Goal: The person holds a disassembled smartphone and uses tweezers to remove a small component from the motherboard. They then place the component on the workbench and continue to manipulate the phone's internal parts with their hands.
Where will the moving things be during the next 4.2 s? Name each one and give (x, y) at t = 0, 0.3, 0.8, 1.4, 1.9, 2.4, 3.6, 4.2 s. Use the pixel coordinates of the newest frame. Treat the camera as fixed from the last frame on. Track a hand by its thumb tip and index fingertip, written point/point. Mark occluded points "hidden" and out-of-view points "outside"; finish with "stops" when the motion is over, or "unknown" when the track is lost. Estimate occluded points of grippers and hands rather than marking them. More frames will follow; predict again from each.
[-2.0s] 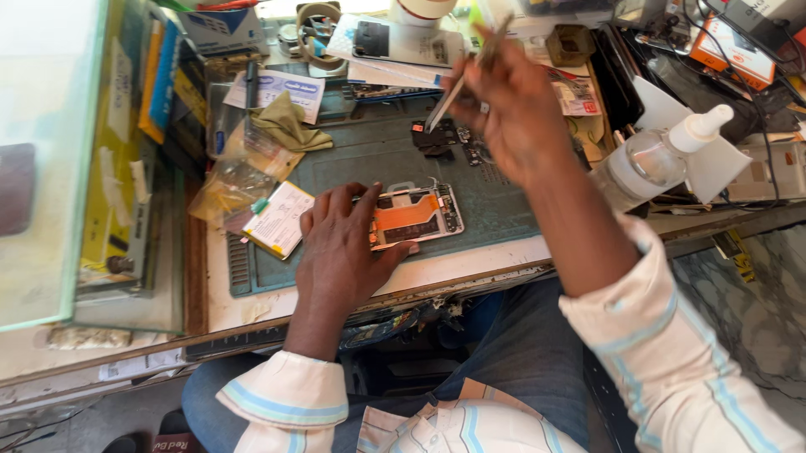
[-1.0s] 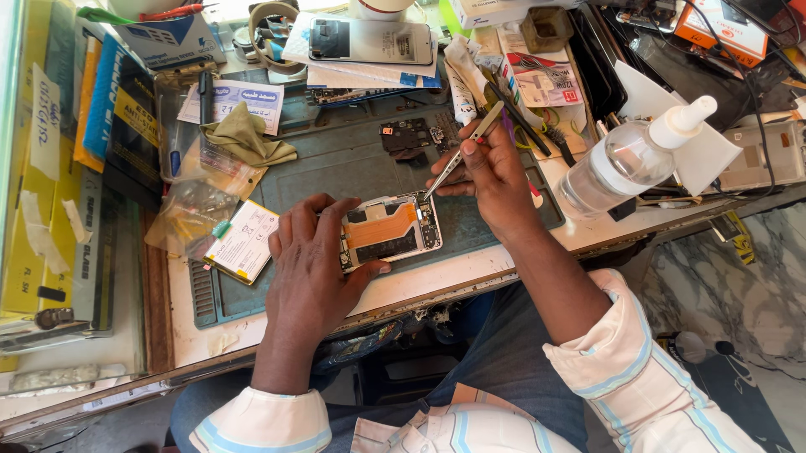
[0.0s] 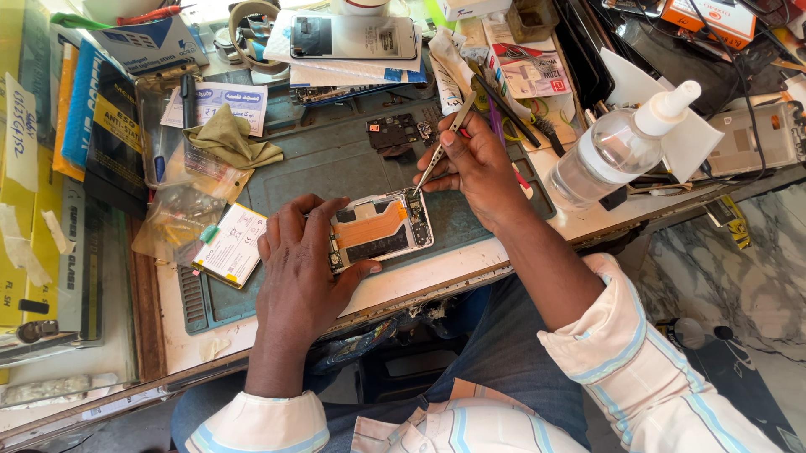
metal tweezers: (446, 141) (445, 142) (451, 143) (437, 146) (436, 146) (446, 145) (437, 212) (437, 226)
right hand: (446, 131)/(441, 132) (445, 130)/(438, 130) (451, 135)/(446, 133) (437, 136)/(431, 135) (437, 135)/(430, 134) (445, 136)/(442, 135) (425, 224)/(437, 214) (425, 228)/(431, 212)

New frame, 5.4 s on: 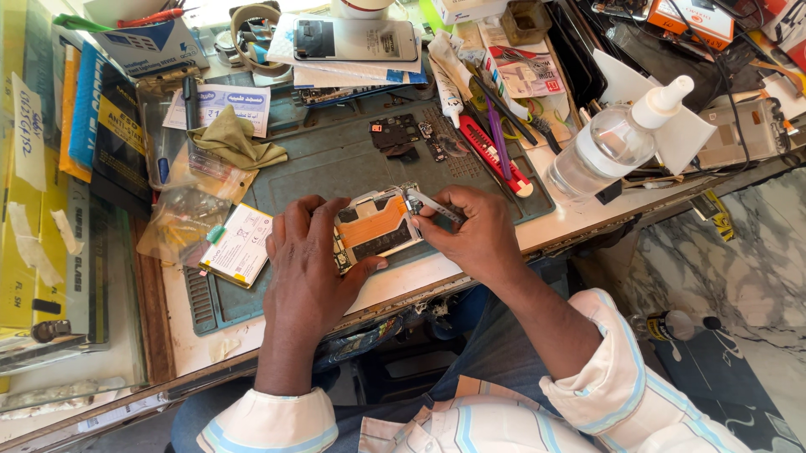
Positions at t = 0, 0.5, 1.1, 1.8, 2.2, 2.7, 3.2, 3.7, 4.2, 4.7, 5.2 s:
metal tweezers: (438, 208) (460, 181) (480, 177) (486, 202) (487, 213) (486, 212) (475, 208) (484, 192) (465, 193) (475, 181) (474, 180)
small green circuit board: (413, 201) (422, 185) (432, 180) (439, 223) (439, 229) (441, 229) (439, 219) (439, 204) (426, 189) (426, 183) (428, 181)
left hand: (381, 266)/(342, 199) (383, 266)/(342, 200) (380, 259)/(342, 204) (379, 236)/(355, 192) (432, 239)/(419, 224) (437, 245)/(423, 221) (418, 222)/(399, 208) (391, 198)/(386, 187) stops
right hand: (418, 220)/(428, 217) (429, 207)/(432, 187) (441, 202)/(440, 177) (446, 213)/(445, 204) (450, 216)/(445, 211) (452, 214)/(442, 207) (447, 214)/(441, 200) (449, 202)/(447, 188) (436, 206)/(437, 191) (439, 202)/(437, 189) (440, 200)/(440, 186)

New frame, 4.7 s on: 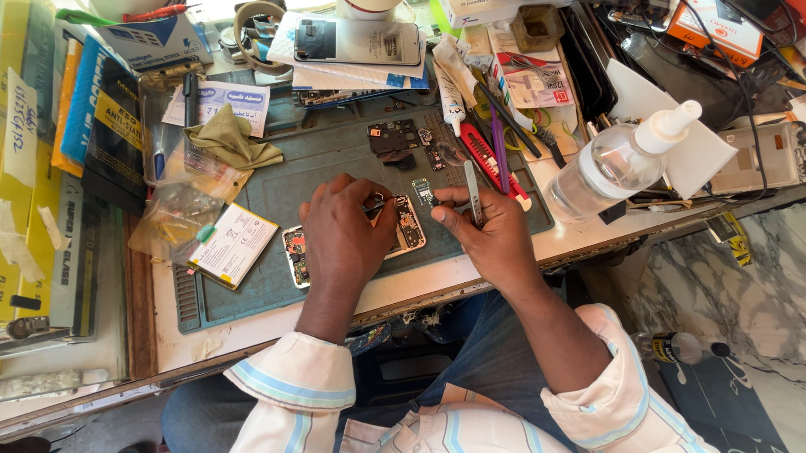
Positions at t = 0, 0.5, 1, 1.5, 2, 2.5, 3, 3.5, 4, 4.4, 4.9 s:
metal tweezers: (475, 194) (475, 193) (473, 193) (473, 193) (470, 194) (466, 185) (444, 171) (437, 167) (434, 161) (417, 172) (416, 175)
small green circuit board: (424, 194) (427, 192) (427, 194) (427, 194) (428, 199) (426, 199) (414, 178) (404, 178) (396, 182) (371, 167) (372, 169)
left hand: (390, 205)/(384, 201) (388, 205)/(383, 196) (378, 199)/(378, 196) (376, 202)/(382, 196) (394, 203)/(384, 198) (390, 198)/(388, 197) (391, 201)/(391, 197) (388, 204)/(386, 175) (391, 195)/(387, 185) (362, 170)/(362, 166) (362, 172)/(361, 171)
right hand: (436, 214)/(436, 200) (438, 212)/(438, 197) (439, 210)/(438, 196) (440, 210)/(439, 197) (439, 209)/(442, 200) (438, 207)/(440, 197) (426, 195)/(427, 182) (415, 195)/(415, 172) (411, 191)/(409, 170) (405, 191)/(402, 181) (403, 201)/(398, 193)

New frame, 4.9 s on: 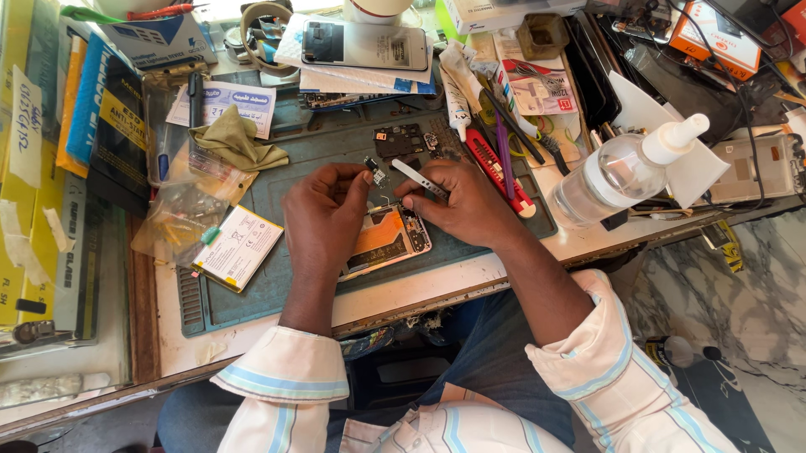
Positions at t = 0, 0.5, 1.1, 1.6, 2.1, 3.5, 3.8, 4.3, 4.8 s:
small green circuit board: (375, 171) (378, 176) (386, 187) (389, 191) (383, 180) (383, 195) stops
left hand: (366, 174)/(364, 172) (367, 178)/(367, 174) (377, 185)/(373, 186) (383, 189)/(377, 191) (374, 178)/(372, 180) (374, 193)/(369, 195) (375, 196)/(369, 195) stops

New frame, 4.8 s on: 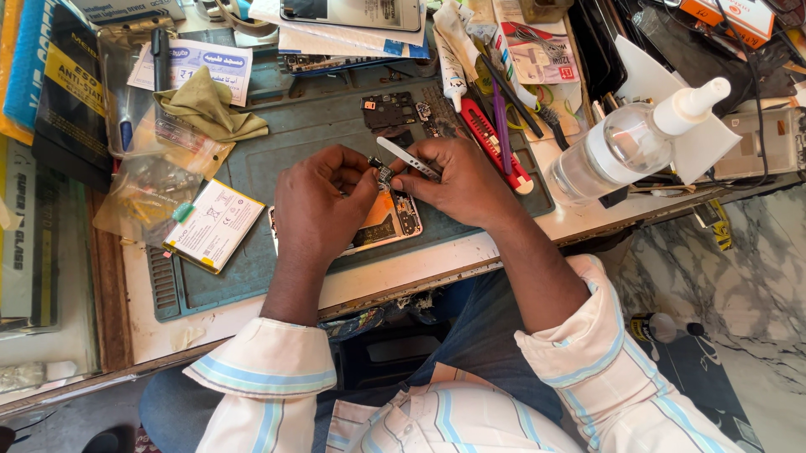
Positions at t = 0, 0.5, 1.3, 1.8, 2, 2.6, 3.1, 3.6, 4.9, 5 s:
metal tweezers: (407, 157) (404, 156) (401, 159) (399, 159) (400, 159) (400, 162) (396, 172) stops
small green circuit board: (380, 172) (379, 174) (379, 174) (379, 179) (378, 179) (380, 178) (377, 182) (378, 184) (384, 188) (384, 187)
left hand: (373, 173)/(365, 172) (372, 181)/(371, 163) (369, 175)/(364, 168) (368, 188)/(364, 177) (366, 188)/(362, 180) (372, 192)/(365, 186) (370, 192)/(361, 187) (376, 198)/(364, 191) (382, 203)/(370, 203) (384, 204)/(372, 204)

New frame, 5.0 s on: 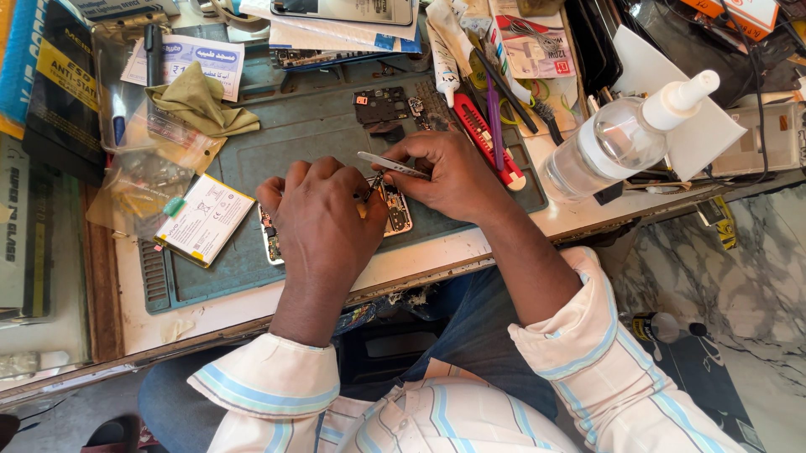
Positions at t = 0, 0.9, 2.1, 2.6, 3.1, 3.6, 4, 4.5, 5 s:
metal tweezers: (392, 165) (392, 158) (391, 156) (391, 159) (387, 166) (409, 138) (401, 156) stops
left hand: (375, 199)/(363, 198) (375, 193)/(359, 192) (377, 191)/(361, 188) (376, 190)/(363, 185) (375, 195)/(363, 186) (371, 188)/(361, 186) (375, 187)/(365, 183) stops
right hand: (387, 178)/(379, 164) (385, 177)/(377, 163) (385, 173)/(377, 163) (384, 175)/(384, 165) (388, 178)/(387, 163) (392, 157)/(383, 148) (389, 179)/(380, 165) (392, 173)/(389, 167) (401, 171)/(391, 167)

